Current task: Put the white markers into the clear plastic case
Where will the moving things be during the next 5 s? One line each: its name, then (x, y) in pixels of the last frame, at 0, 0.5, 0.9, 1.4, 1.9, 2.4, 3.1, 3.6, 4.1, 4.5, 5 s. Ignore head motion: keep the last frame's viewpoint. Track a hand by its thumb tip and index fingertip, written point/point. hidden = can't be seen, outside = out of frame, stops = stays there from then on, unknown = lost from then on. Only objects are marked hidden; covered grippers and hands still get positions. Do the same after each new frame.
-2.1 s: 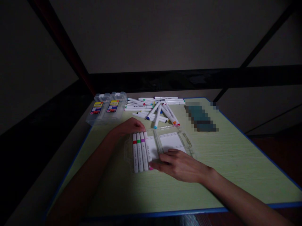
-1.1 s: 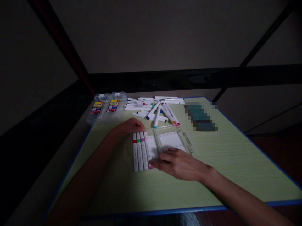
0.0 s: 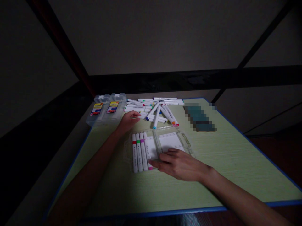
white marker with dark blue ends: (152, 111) (152, 111) (152, 111) (153, 111) (154, 113) (157, 116) (159, 118) (158, 118) (157, 123) (156, 132) (156, 135)
white marker with turquoise ends: (157, 117) (157, 117) (157, 117) (157, 117) (157, 120) (156, 123) (159, 126) stops
left hand: (139, 119)/(140, 117) (139, 121)/(141, 116) (147, 123)/(151, 116) (149, 124)/(153, 120) (148, 125)/(149, 123) (147, 122)/(147, 119) (146, 120)/(148, 119) (145, 118)/(145, 115) (142, 116)/(143, 114) (144, 120)/(145, 117) (146, 120)/(144, 118)
right hand: (161, 168)/(150, 163) (161, 167)/(151, 163) (161, 167)/(151, 163) (161, 167)/(150, 163) (161, 167)/(151, 163) (161, 167)/(151, 163) (161, 166)/(151, 162) (162, 167)/(151, 163) (165, 157)/(159, 153) (163, 159)/(158, 156) (166, 158)/(163, 159)

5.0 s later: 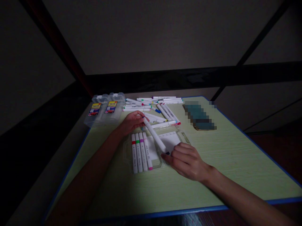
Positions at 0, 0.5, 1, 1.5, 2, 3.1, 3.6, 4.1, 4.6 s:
white marker with dark blue ends: (155, 135) (155, 146) (153, 149) (152, 149) (151, 148) (150, 147) (150, 143) (154, 131) (158, 119)
left hand: (145, 120)/(143, 117) (152, 126)/(150, 124) (152, 129)/(149, 126) (149, 130)/(148, 125) (149, 131)/(149, 126) (147, 131)/(148, 129) (146, 126)/(146, 127) (143, 122)/(143, 122) (142, 120)/(142, 118)
right hand: (166, 158)/(163, 159) (159, 171)/(159, 171) (157, 172)/(159, 174) (156, 173)/(157, 174) (154, 174)/(155, 172) (153, 169)/(156, 169) (156, 161)/(155, 162) (171, 146)/(163, 140) (179, 124)/(175, 122)

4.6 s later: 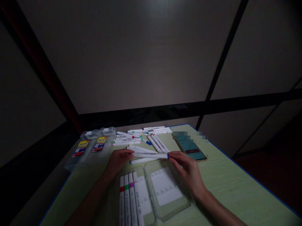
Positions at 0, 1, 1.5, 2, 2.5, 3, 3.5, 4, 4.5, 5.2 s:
white marker with dark blue ends: (151, 155) (148, 157) (147, 160) (148, 161) stops
white marker with black band: (134, 152) (134, 152) (134, 152) (134, 152) (134, 152) (134, 152) (134, 154) (135, 158) (133, 155) (143, 159)
left hand: (134, 156)/(134, 154) (133, 161)/(132, 158) (132, 159)/(131, 159) (133, 160)/(133, 162) (132, 158)/(133, 160) (125, 155)/(126, 147) (126, 156)/(126, 151) (129, 158)/(128, 158) (128, 153)/(127, 152) (136, 155)/(136, 154)
right hand: (171, 159)/(167, 157) (165, 163)/(162, 156) (166, 166)/(162, 161) (168, 166)/(164, 160) (168, 166)/(167, 159) (168, 167)/(166, 159) (168, 167)/(166, 160) (168, 168)/(166, 161) (168, 167)/(166, 160) (165, 171)/(162, 161)

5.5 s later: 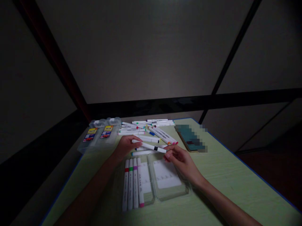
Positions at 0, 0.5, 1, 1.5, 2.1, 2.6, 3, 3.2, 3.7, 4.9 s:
white marker with black band: (149, 146) (152, 146) (157, 159) (152, 174) (154, 163) (154, 161) (154, 163) (154, 164) (154, 167) (152, 164)
left hand: (142, 143)/(141, 143) (145, 144)/(144, 145) (155, 159)/(159, 155) (160, 168)/(155, 164) (158, 157)/(156, 139) (156, 155)/(155, 137) (157, 157)/(157, 140) (157, 160)/(158, 142) (159, 162)/(158, 146) (157, 152)/(154, 143)
right hand: (165, 154)/(164, 151) (170, 149)/(168, 148) (172, 147)/(170, 147) (166, 154)/(163, 154) (168, 156)/(166, 151) (156, 184)/(149, 178) (154, 189)/(148, 182) (154, 189)/(149, 187) (154, 196)/(149, 192) (155, 192)/(147, 189)

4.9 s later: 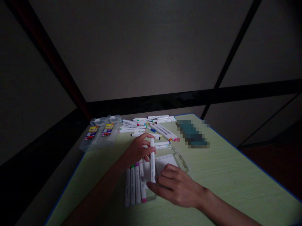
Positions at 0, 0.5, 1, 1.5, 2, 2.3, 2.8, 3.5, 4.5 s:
white marker with black band: (152, 161) (153, 164) (151, 165) (150, 168) (149, 169) (147, 171) (147, 175) (147, 177) (148, 179)
left hand: (158, 149)/(155, 140) (158, 154)/(155, 144) (153, 145)/(152, 144) (152, 148)/(150, 147) (148, 149)/(146, 149) (145, 148)/(144, 150) (144, 152)/(144, 153) (144, 154)/(145, 155) (145, 156)/(146, 157)
right hand: (156, 188)/(148, 185) (154, 193)/(149, 189) (154, 193)/(151, 190) (151, 197)/(149, 191) (151, 198)/(151, 195) (150, 197)/(151, 196) (149, 200)/(154, 199) (148, 209)/(149, 193) (151, 204)/(147, 187)

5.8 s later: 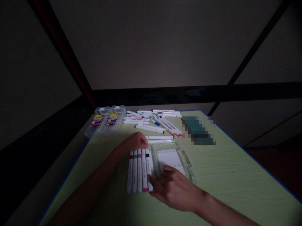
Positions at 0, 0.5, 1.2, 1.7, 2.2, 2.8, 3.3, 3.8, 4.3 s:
left hand: (146, 147)/(148, 149) (147, 147)/(147, 149) (149, 145)/(142, 149) (149, 144)/(144, 148) (142, 135)/(141, 134) (143, 138)/(143, 137) (143, 138)/(143, 138) (143, 138)/(143, 139) (143, 136)/(142, 138)

